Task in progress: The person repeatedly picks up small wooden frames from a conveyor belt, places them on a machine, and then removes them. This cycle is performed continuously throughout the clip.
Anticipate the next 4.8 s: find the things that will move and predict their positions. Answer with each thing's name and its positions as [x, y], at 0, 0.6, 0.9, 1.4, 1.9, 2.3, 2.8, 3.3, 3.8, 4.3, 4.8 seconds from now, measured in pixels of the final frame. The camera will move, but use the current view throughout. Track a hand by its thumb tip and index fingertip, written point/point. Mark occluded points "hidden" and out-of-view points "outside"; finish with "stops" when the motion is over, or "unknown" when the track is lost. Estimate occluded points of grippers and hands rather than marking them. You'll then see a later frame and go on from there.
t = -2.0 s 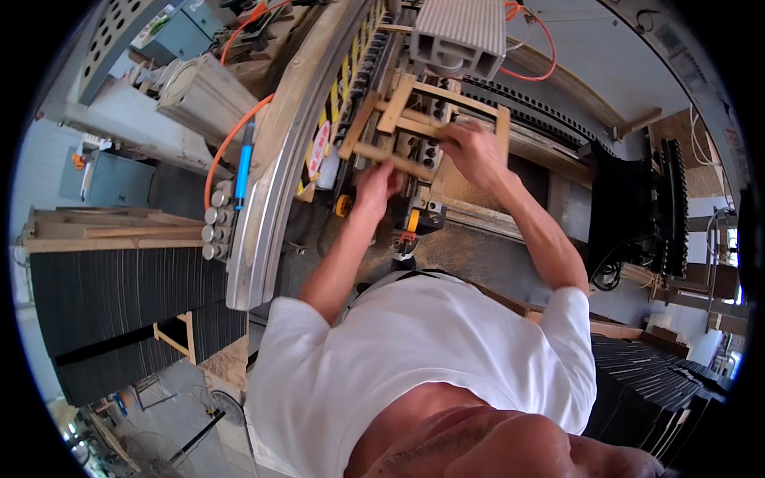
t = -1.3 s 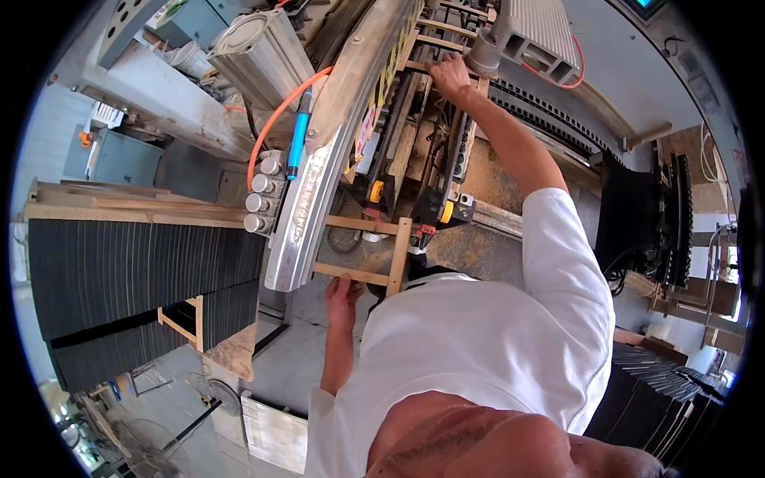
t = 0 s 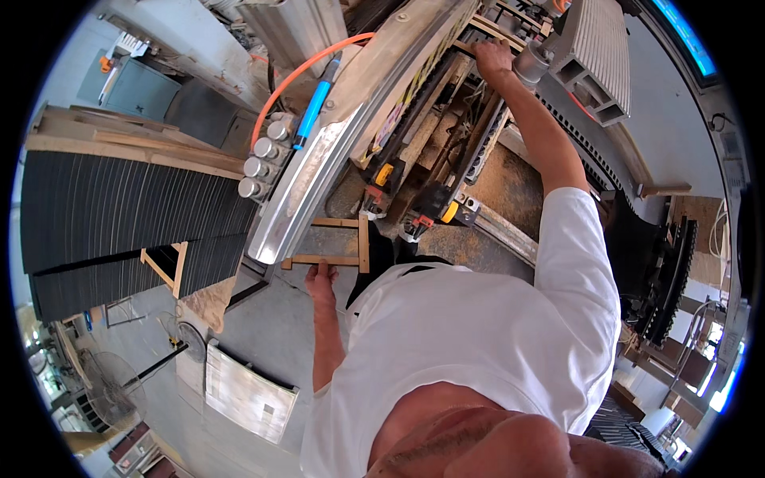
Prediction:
small wooden frame: [327, 243] [200, 294] [149, 353] [161, 364] [158, 354] [153, 355] [147, 365] [144, 382] [141, 414] [145, 361] [163, 254]
left hand: [322, 259]/[327, 266] [210, 305]/[215, 292] [170, 313]/[172, 302] [176, 314]/[176, 310] [176, 303]/[177, 300] [172, 305]/[173, 302] [155, 312]/[159, 309] [149, 329]/[146, 326] [131, 362]/[130, 368] [134, 332]/[140, 320] [153, 263]/[160, 267]
right hand: [483, 55]/[476, 50] [435, 107]/[434, 93] [366, 243]/[363, 235] [390, 256]/[390, 247] [394, 256]/[395, 253] [401, 260]/[402, 258] [406, 265]/[408, 266] [405, 268]/[407, 270] [401, 271]/[404, 274] [406, 265]/[407, 269] [401, 279]/[401, 282]

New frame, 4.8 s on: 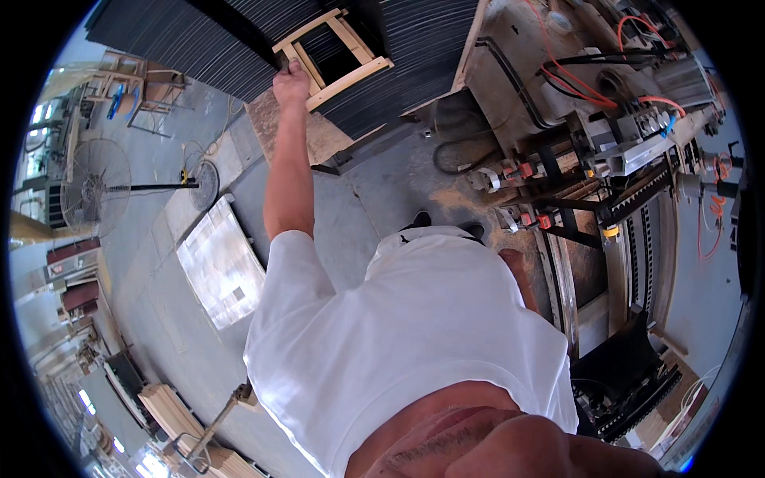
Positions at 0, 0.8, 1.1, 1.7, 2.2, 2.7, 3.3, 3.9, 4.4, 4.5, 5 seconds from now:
small wooden frame: [331, 56] [336, 56] [349, 57] stops
small wooden frame: [681, 161] [681, 161] [681, 161] [681, 161] [681, 161] [667, 150] [607, 203] [529, 180] [514, 182] [511, 183] [502, 179]
small wooden frame: hidden hidden hidden outside [669, 453] [675, 283] [650, 171] [669, 151] [669, 145] stops
left hand: [296, 58]/[292, 70] [363, 86]/[357, 73] [381, 76]/[368, 56] [545, 236]/[549, 232] [622, 210]/[618, 209] [659, 151]/[654, 158] [565, 202]/[561, 207] [491, 193]/[490, 198] [485, 194]/[483, 199] [483, 196]/[481, 200] [479, 194]/[477, 199]
right hand: [500, 254]/[499, 256] [507, 272]/[505, 275] [538, 283]/[538, 285] outside [655, 460]/[663, 461] [662, 297]/[670, 292] [643, 177]/[645, 169] [659, 156]/[659, 148] [660, 150]/[658, 146] stops

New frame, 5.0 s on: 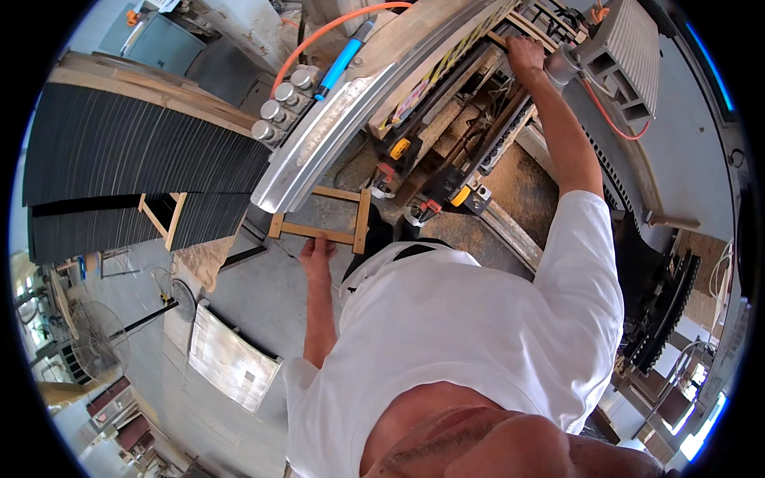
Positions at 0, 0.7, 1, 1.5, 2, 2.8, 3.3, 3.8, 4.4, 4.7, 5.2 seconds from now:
small wooden frame: [320, 216] [162, 240] [167, 198] [154, 207] [155, 203] [157, 211] stops
small wooden frame: [524, 33] [528, 48] [528, 48] [528, 48] [528, 48] [528, 48] [528, 48] [528, 48] [479, 131] [410, 183] [344, 206]
small wooden frame: hidden hidden hidden hidden hidden hidden outside [616, 248] [519, 97] [501, 74] [526, 42]
left hand: [321, 234]/[325, 238] [160, 260]/[163, 253] [157, 214]/[158, 211] [189, 218]/[178, 207] [184, 215]/[177, 209] [243, 208]/[242, 198] [413, 245]/[419, 237] [507, 77]/[506, 86] [460, 140]/[464, 146] [378, 200]/[384, 204] [323, 228]/[330, 230]
right hand: [515, 48]/[511, 46] [459, 123]/[457, 112] [407, 213]/[407, 204] [413, 226]/[417, 217] [416, 233]/[419, 224] [586, 382]/[600, 382] outside [590, 297]/[599, 289] [517, 124]/[517, 115] [497, 98]/[490, 85] [517, 61]/[510, 52]

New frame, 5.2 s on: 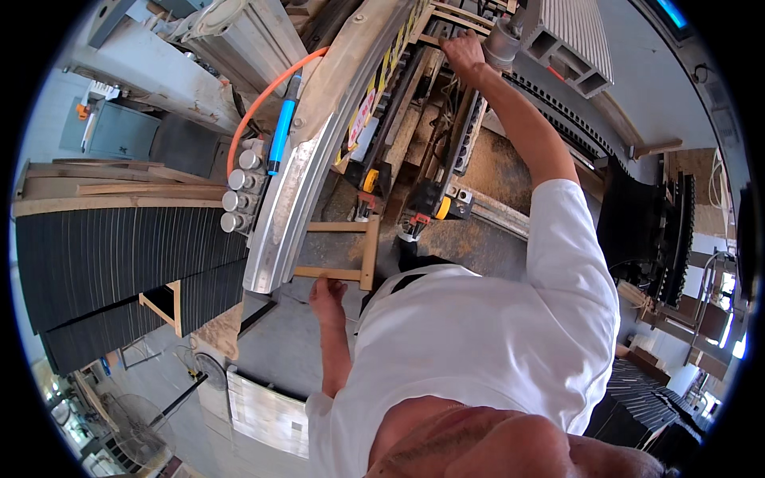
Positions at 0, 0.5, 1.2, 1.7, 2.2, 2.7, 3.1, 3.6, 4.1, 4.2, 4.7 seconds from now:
small wooden frame: [335, 251] [314, 264] [300, 284] [191, 350] [162, 292] [158, 309] stops
small wooden frame: [457, 30] [456, 27] [455, 22] [457, 34] [457, 34] [457, 34] [457, 34] [457, 34] [457, 34] [457, 34] [451, 50]
small wooden frame: hidden hidden hidden hidden hidden hidden hidden [671, 424] [579, 222] [569, 203] [541, 142]
left hand: [322, 276]/[329, 277] [311, 285]/[316, 285] [302, 303]/[307, 302] [198, 371]/[204, 363] [158, 304]/[163, 303] [188, 297]/[178, 289] [213, 299]/[214, 290] [376, 292]/[379, 281] [433, 146]/[436, 147] [446, 92]/[449, 101] [442, 66]/[448, 68]
right hand: [454, 52]/[445, 45] [453, 45]/[444, 41] [451, 43]/[446, 42] [423, 86]/[420, 72] [398, 260]/[395, 251] [446, 263]/[448, 255] [631, 387]/[641, 388] [652, 442]/[663, 435] [562, 260]/[567, 250] [559, 240]/[564, 232] [533, 178]/[535, 167]

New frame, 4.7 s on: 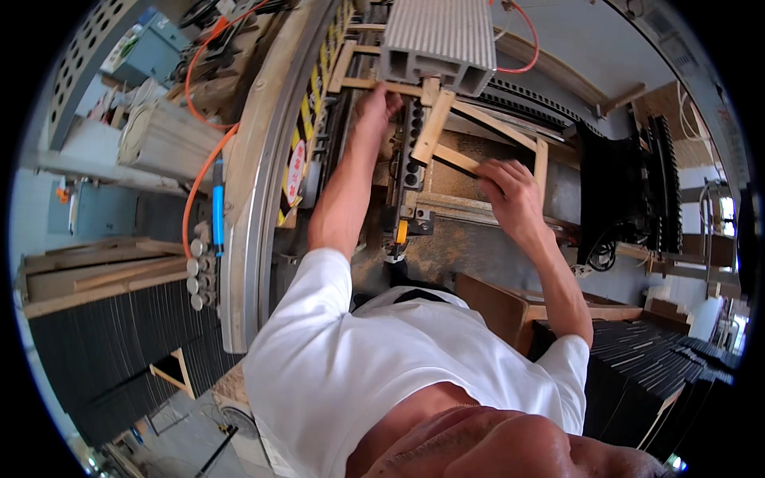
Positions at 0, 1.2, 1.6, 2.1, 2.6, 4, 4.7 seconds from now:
small wooden frame: [382, 69] [310, 291] [315, 302] [303, 319] [214, 396] [165, 371] [165, 371]
small wooden frame: [480, 143] [385, 45] [379, 43] [378, 39] [381, 52] stops
small wooden frame: hidden hidden hidden hidden hidden [663, 411] [557, 203]
left hand: [381, 86]/[387, 87] [313, 311]/[318, 312] [318, 316]/[324, 317] [313, 331]/[318, 331] [227, 416]/[231, 406] [348, 312]/[354, 308] [349, 274]/[354, 270]
right hand: [483, 182]/[481, 171] [383, 61]/[375, 60] [380, 62]/[375, 60] [381, 59]/[377, 58] [343, 118]/[332, 106] [648, 423]/[657, 424] [549, 255]/[555, 240]

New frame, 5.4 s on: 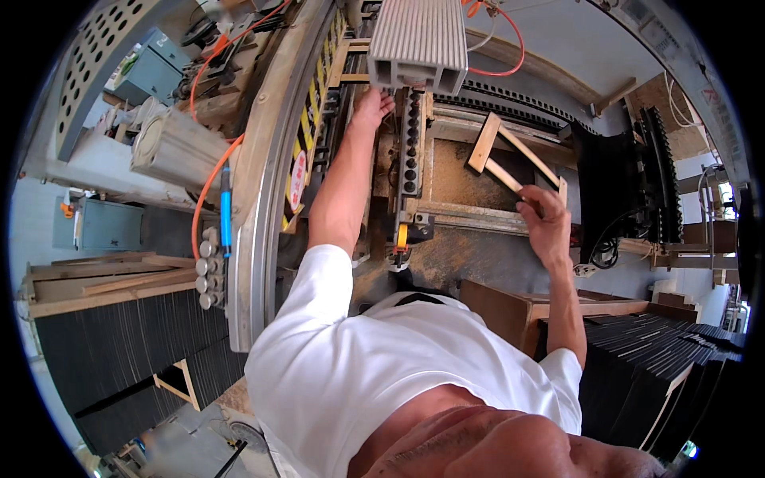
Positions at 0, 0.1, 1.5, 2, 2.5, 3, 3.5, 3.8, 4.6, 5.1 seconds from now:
small wooden frame: [368, 63] [369, 63] [319, 300] [325, 303] [321, 313] [252, 378] [179, 378] [173, 362] [171, 377] [171, 377]
small wooden frame: [519, 161] [514, 162] [373, 57] [367, 57] [370, 54] [349, 72] [356, 77] stops
left hand: [378, 79]/[385, 88] [377, 76]/[381, 81] [321, 319]/[326, 319] [328, 318]/[333, 319] [326, 327]/[332, 328] [266, 401]/[270, 394] [175, 400]/[177, 393] [170, 384]/[168, 383] [194, 375]/[176, 372] [351, 339]/[352, 328]
right hand: [524, 206]/[525, 193] [520, 205]/[521, 193] [374, 76]/[364, 73] [371, 75]/[366, 75] [370, 73]/[366, 73] [343, 78]/[341, 66] [339, 305]/[333, 299] [374, 301]/[370, 293] [418, 297]/[416, 282] [664, 396]/[676, 393]

